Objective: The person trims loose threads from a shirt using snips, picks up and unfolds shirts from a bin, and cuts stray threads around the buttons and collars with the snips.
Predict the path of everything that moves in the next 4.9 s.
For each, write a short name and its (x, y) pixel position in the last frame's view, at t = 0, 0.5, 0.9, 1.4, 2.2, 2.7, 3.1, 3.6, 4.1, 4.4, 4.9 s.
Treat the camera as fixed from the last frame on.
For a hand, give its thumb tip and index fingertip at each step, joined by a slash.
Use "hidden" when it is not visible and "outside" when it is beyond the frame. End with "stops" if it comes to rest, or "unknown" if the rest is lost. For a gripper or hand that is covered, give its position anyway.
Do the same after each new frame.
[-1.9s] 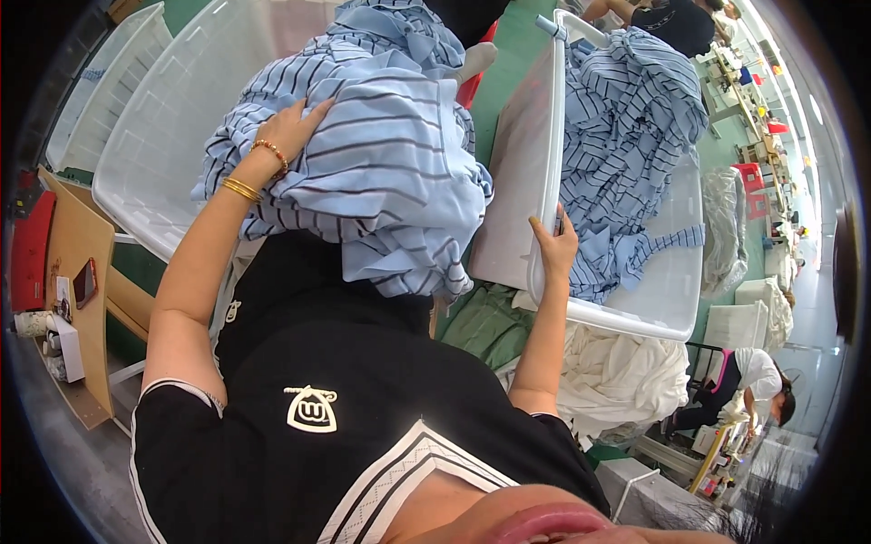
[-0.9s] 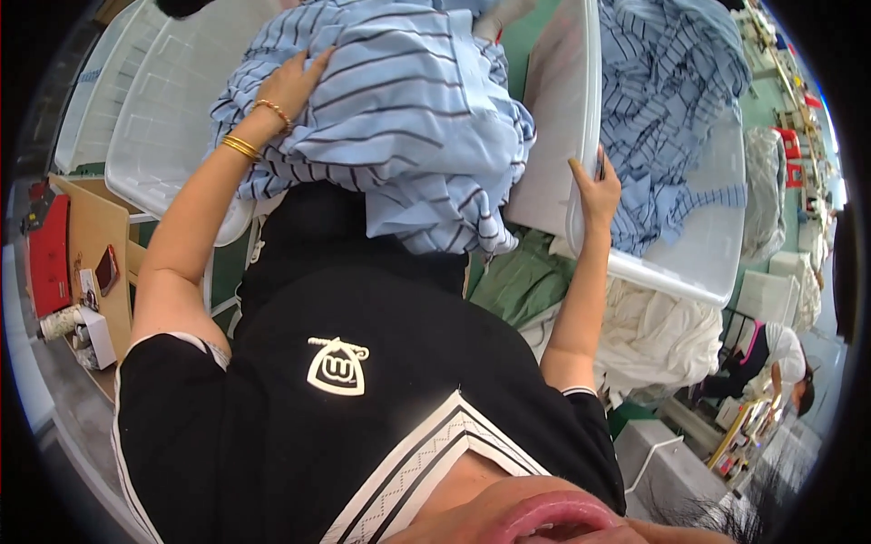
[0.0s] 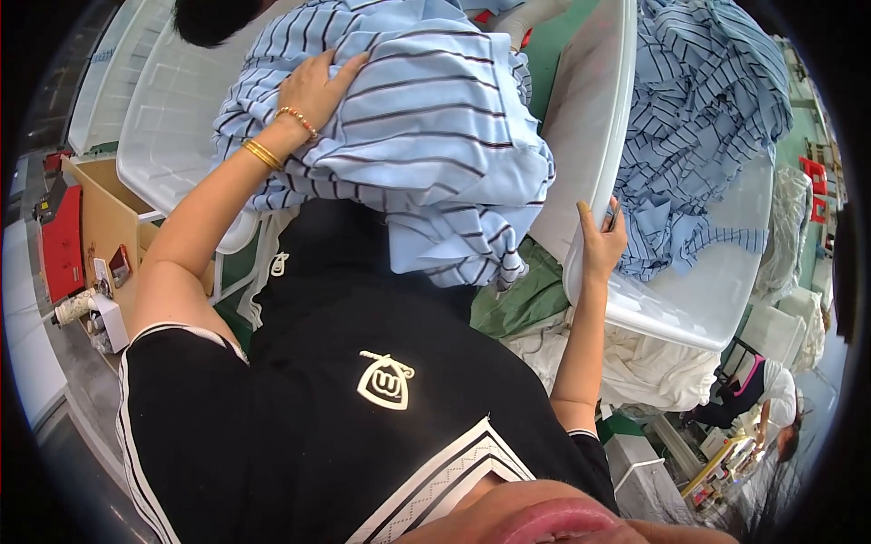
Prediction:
light blue striped button shirt: (422, 139) (412, 142) (401, 141) (427, 145) (420, 162) (374, 151) (374, 151) (435, 146) (434, 160) (447, 154) (405, 172)
black metal thread snips: (611, 218) (616, 220) (621, 219) (625, 219) (625, 221) (642, 229) (639, 228) (645, 225) (636, 233) (624, 227) (718, 257)
left hand: (362, 71)/(332, 55) (392, 90)/(364, 70) (365, 43)/(351, 14) (420, 50)/(395, 64) (405, 66)/(403, 66) (281, 272)/(289, 266) (342, 11)/outside (435, 50)/(410, 63) (406, 46)/(396, 44) (415, 191)/(431, 157) (271, 100)/(264, 90)
right hand: (583, 206)/(607, 198) (592, 207)/(613, 199) (597, 209)/(616, 203) (600, 211)/(620, 202) (614, 208)/(619, 204) (635, 211)/(633, 209) (630, 212)/(629, 210) (636, 214)/(638, 209) (630, 216)/(631, 214) (608, 212)/(610, 200) (694, 222)/(696, 200)

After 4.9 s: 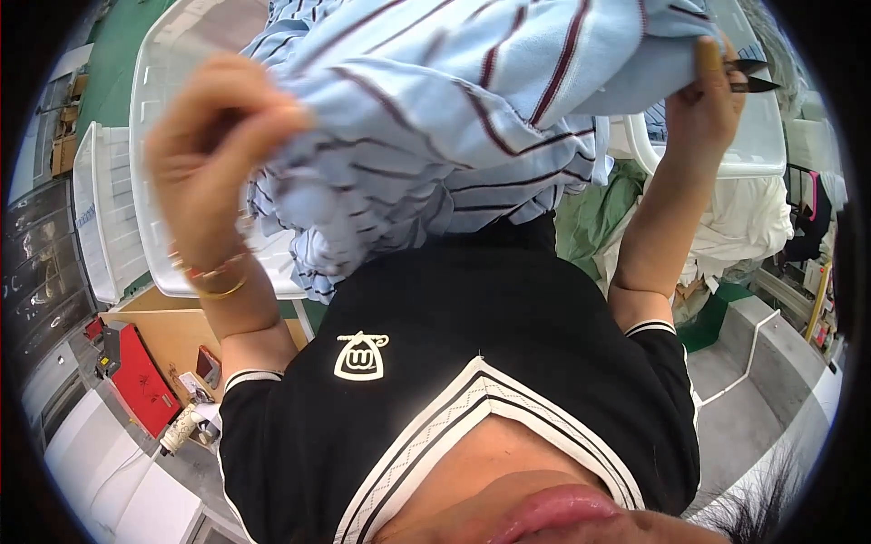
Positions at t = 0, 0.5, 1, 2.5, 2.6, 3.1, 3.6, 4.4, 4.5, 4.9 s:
light blue striped button shirt: (456, 109) (429, 114) (450, 102) (399, 31) (405, 39) (463, 117) (447, 133) (446, 137) (444, 136) (440, 130)
black metal thread snips: (742, 76) (698, 156) (651, 124) outside outside (634, 31) (625, 65) (560, 89) (554, 91) (548, 93)
left hand: (290, 109)/(278, 106) (274, 144)/(274, 139) outside unknown
right hand: (706, 53)/(695, 33) (696, 206)/(660, 163) (619, 109)/(617, 97) (553, 8)/outside outside (603, 33)/(626, 47) (584, 50)/(591, 34) (538, 96)/(547, 58) (535, 98)/(546, 60) (529, 104)/(542, 60)

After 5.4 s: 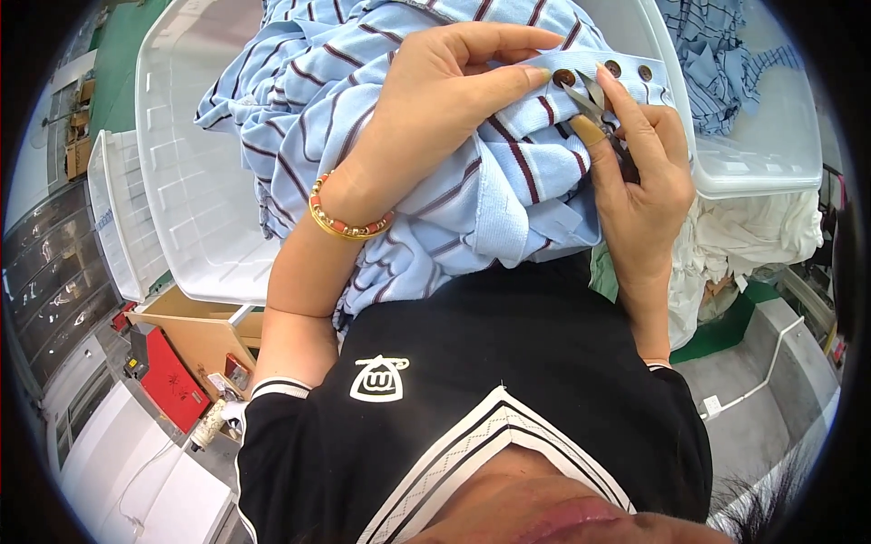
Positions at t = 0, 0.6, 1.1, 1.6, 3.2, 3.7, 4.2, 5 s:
black metal thread snips: (599, 118) (594, 109) (590, 102) (611, 99) (635, 114) (636, 93) (633, 97) (660, 98)
left hand: (542, 81)/(557, 49) (543, 80)/(560, 51) (541, 77)/(564, 48) (539, 79)/(574, 51) (556, 82)/(584, 53) (568, 85)/(580, 79) (568, 79)/(582, 72) (574, 81)/(579, 77)
right hand: (580, 131)/(602, 78) (583, 124)/(597, 70) (586, 119)/(592, 65) (583, 105)/(596, 66) (573, 110)/(586, 66) (585, 91)/(603, 78) (583, 91)/(608, 64) (632, 103)/(639, 52)

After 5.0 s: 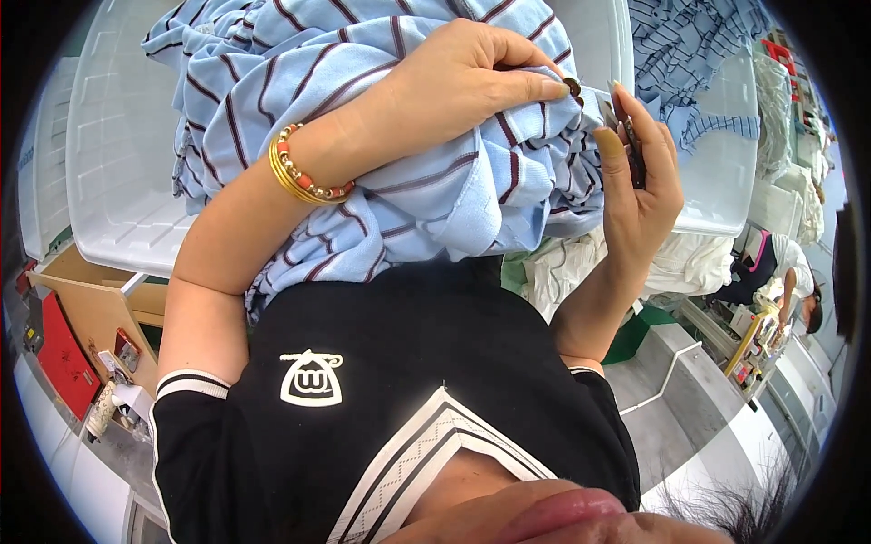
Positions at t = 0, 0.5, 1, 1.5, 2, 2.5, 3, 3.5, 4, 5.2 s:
light blue striped button shirt: (442, 177) (442, 181) (441, 179) (441, 183) (444, 181) (453, 173) (461, 176) (473, 160) (500, 155) (529, 169)
black metal thread snips: (626, 133) (597, 125) (589, 120) (582, 121) (595, 130) (574, 106) (572, 104) (653, 142) (658, 117) (728, 107)
left hand: (556, 97)/(555, 95) (551, 101)/(549, 96) (550, 102)/(548, 96) (549, 106)/(545, 100) (543, 82)/(544, 65) (536, 67)/(537, 52) (548, 78)/(550, 67) (519, 82)/(522, 52) outside outside
right hand: (598, 131)/(621, 91) (582, 134)/(597, 94) (592, 136)/(595, 96) (590, 138)/(590, 104) (580, 138)/(600, 104) (572, 128)/(580, 92) (570, 126)/(580, 91) (619, 130)/(638, 100) (628, 115)/(632, 113) (699, 98)/(675, 77)

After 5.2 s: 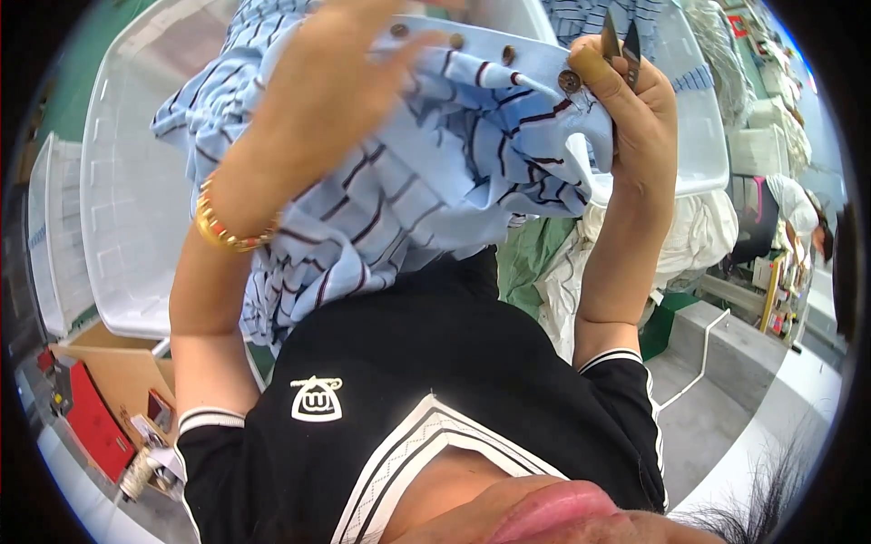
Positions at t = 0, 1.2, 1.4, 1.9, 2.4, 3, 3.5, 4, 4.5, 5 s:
light blue striped button shirt: (442, 156) (414, 200) (408, 213) (400, 204) (411, 215) (404, 229) (414, 212) (414, 209) (399, 211) (386, 215)
black metal thread snips: (621, 57) (574, 98) (547, 96) (539, 99) (544, 98) (541, 93) (556, 103) (561, 113) (540, 126) (541, 150)
left hand: (422, 27)/outside (495, 132)/(525, 111) (495, 134)/(515, 114) (473, 94)/(485, 101) (494, 124)/(507, 88) (479, 134)/(497, 121) (489, 110)/(489, 84) (482, 122)/(491, 118) (477, 99)/(488, 102) (496, 122)/(498, 113)
right hand: (591, 62)/(571, 55) (580, 95)/(535, 65) (572, 99)/(522, 74) (548, 96)/(499, 78) (556, 100)/(511, 79) (549, 106)/(504, 82) (561, 106)/(514, 85) (552, 114)/(525, 85) (545, 137)/(524, 112) (519, 168)/(528, 129)

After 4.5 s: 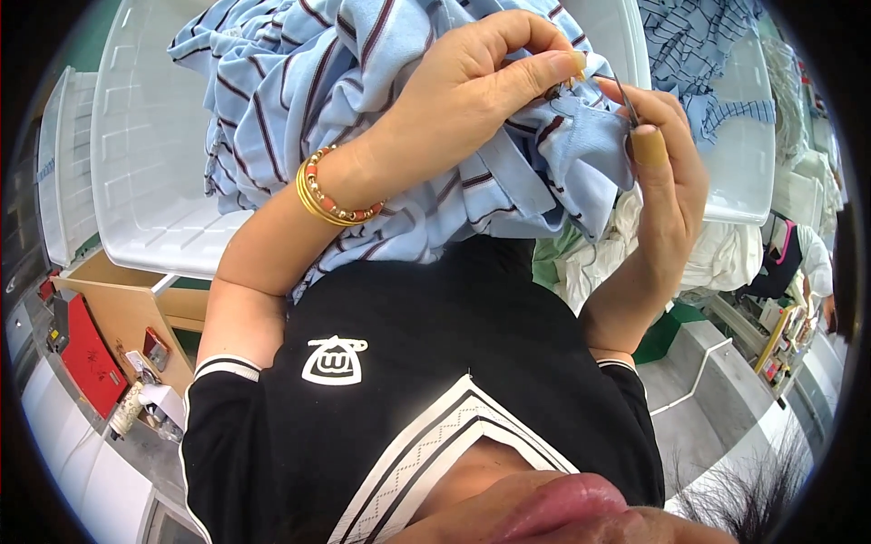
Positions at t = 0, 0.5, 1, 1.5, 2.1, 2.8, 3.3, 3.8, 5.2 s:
light blue striped button shirt: (476, 177) (469, 179) (467, 174) (465, 181) (479, 179) (476, 202) (475, 203) (453, 175) (457, 175)
black metal thread snips: (631, 116) (629, 141) (610, 110) (642, 172) (631, 152) (631, 159) (624, 156) (632, 164) (626, 156)
left hand: (573, 67)/(578, 73) (593, 99)/(591, 88) (569, 64)/(579, 78) (569, 62)/(574, 66) (550, 95)/(564, 39) (562, 135)/(587, 33) (570, 140)/(630, 49) (547, 110)/(587, 78) (538, 122)/(549, 112)
right hand: (637, 129)/(614, 94) (602, 154)/(619, 114) (618, 115)/(594, 92) (557, 163)/(598, 106) (571, 136)/(596, 112) (592, 166)/(620, 117) (600, 172)/(620, 116) (573, 166)/(597, 140) (570, 155)/(587, 136)

